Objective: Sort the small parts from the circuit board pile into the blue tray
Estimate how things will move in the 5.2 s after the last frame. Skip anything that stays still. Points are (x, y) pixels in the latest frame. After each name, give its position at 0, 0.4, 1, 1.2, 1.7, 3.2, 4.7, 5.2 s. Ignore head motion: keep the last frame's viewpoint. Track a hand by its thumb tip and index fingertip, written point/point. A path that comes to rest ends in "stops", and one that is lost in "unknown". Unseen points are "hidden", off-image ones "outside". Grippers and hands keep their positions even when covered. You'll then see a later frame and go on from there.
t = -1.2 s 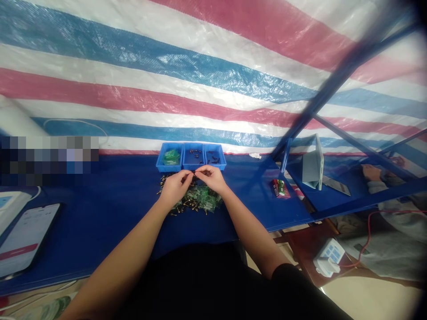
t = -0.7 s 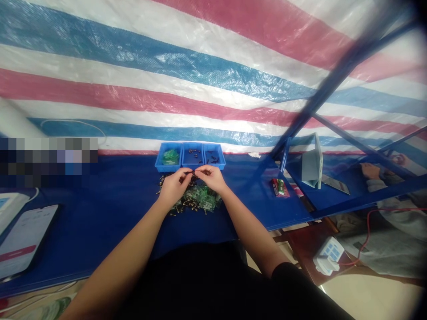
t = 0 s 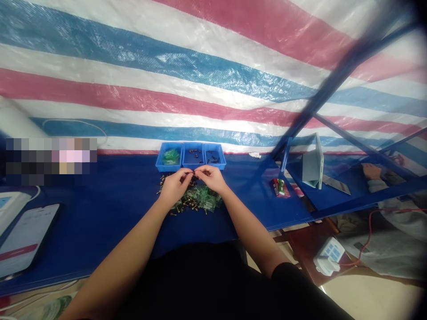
small black component: (193, 172) (193, 171) (193, 172) (193, 173) (194, 173) (205, 166) hidden hidden
right hand: (196, 173)/(195, 172) (195, 174)/(194, 172) (195, 175)/(194, 173) (194, 176)/(193, 177) (196, 173)/(196, 175) (206, 164)/(205, 163) (203, 177)/(200, 176) (198, 172)/(197, 172)

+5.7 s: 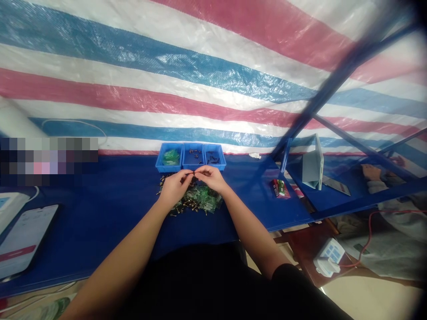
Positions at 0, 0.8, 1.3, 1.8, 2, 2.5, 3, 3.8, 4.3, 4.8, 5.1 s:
small black component: (193, 172) (192, 172) (193, 173) (193, 173) (193, 172) (193, 172) (194, 173) (194, 173) (194, 172) (205, 165) hidden
right hand: (196, 175)/(196, 173) (196, 175)/(195, 171) (196, 175)/(194, 172) (195, 175)/(194, 172) (196, 174)/(195, 172) (196, 175)/(194, 170) (195, 176)/(194, 180) (195, 174)/(193, 179) (198, 173)/(197, 173) (206, 165)/(204, 166) (216, 159)/(214, 155)

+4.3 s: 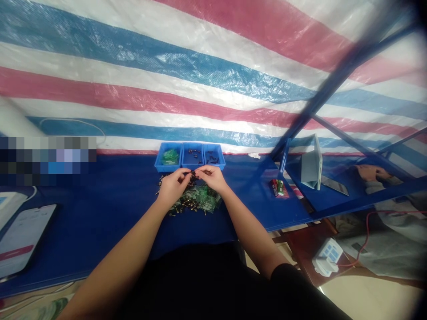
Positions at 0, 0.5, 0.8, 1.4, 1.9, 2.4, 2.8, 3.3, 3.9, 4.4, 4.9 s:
small black component: (193, 172) (204, 165) hidden hidden hidden hidden hidden hidden hidden hidden hidden
small black component: hidden hidden hidden (204, 172) (193, 171) stops
right hand: (197, 173)/(196, 173) (205, 165)/(203, 166) (215, 159)/(214, 155) (205, 174)/(203, 172) (196, 175)/(194, 172) (193, 176)/(191, 172) (195, 174)/(193, 170) (195, 176)/(193, 173) stops

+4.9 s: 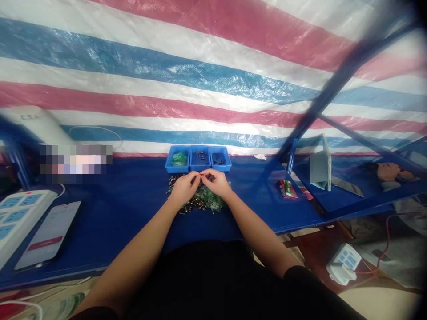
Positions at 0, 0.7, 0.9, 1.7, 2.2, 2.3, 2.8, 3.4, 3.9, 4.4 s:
right hand: (202, 177)/(199, 175) (202, 179)/(199, 176) (202, 179)/(200, 176) (202, 180)/(199, 176) (201, 179)/(200, 175) (201, 179)/(199, 175) (201, 178)/(200, 175) (215, 171)/(213, 165) (205, 183)/(204, 182) (204, 180)/(201, 177)

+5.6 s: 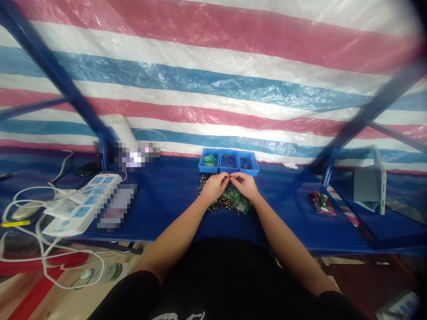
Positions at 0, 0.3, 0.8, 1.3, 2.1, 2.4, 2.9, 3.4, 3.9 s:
small black component: (230, 175) (229, 175) (228, 176) (229, 175) (228, 176) (229, 176) (229, 176) (243, 169) (238, 168)
right hand: (232, 179)/(230, 176) (231, 180)/(229, 175) (232, 180)/(230, 177) (232, 179)/(229, 176) (231, 180)/(228, 176) (231, 180)/(229, 175) (230, 180)/(228, 176) (244, 169)/(244, 167) (238, 170)/(238, 166)

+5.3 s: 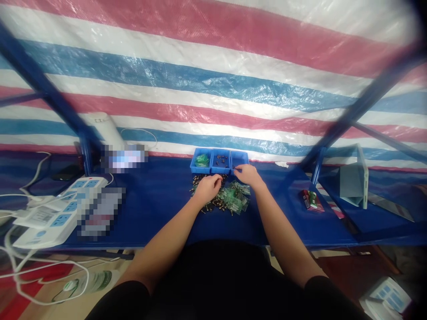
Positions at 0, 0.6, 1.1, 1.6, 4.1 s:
right hand: (236, 170)/(235, 170) (238, 171)/(234, 171) (236, 159)/(235, 160) unknown

